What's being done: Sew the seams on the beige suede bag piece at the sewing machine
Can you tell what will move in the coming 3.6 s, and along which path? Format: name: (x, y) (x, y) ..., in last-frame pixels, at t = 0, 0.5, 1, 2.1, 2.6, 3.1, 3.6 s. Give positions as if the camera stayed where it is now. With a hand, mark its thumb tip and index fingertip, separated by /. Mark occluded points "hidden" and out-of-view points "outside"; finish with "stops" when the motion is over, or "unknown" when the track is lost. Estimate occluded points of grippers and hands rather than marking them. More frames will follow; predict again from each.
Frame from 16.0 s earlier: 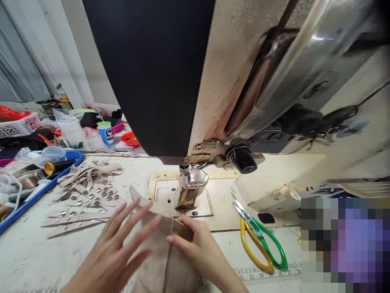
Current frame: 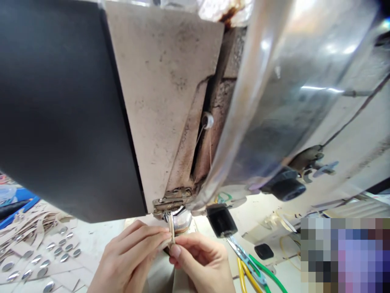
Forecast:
beige suede bag piece: (166, 267) (165, 264) (166, 263) (169, 266) (170, 258) (171, 254) (170, 250)
left hand: (155, 241)/(171, 237) (162, 241)/(169, 239) (159, 239)/(169, 239) (151, 257)/(162, 240) unknown
right hand: (171, 245)/(170, 245) (172, 245)/(170, 244) (172, 236)/(170, 249) (177, 238)/(165, 232) (193, 257)/(173, 241) (189, 235)/(175, 224) (191, 236)/(183, 241)

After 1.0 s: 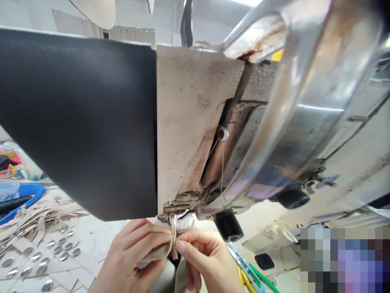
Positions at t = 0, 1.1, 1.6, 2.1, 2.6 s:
beige suede bag piece: (169, 267) (172, 270) (174, 262) (173, 258) (173, 255)
left hand: (163, 242)/(173, 243) (156, 260)/(166, 243) unknown
right hand: (175, 240)/(172, 254) (180, 243)/(169, 235) (196, 262)/(176, 245) (192, 240)/(178, 229) (193, 241)/(185, 245)

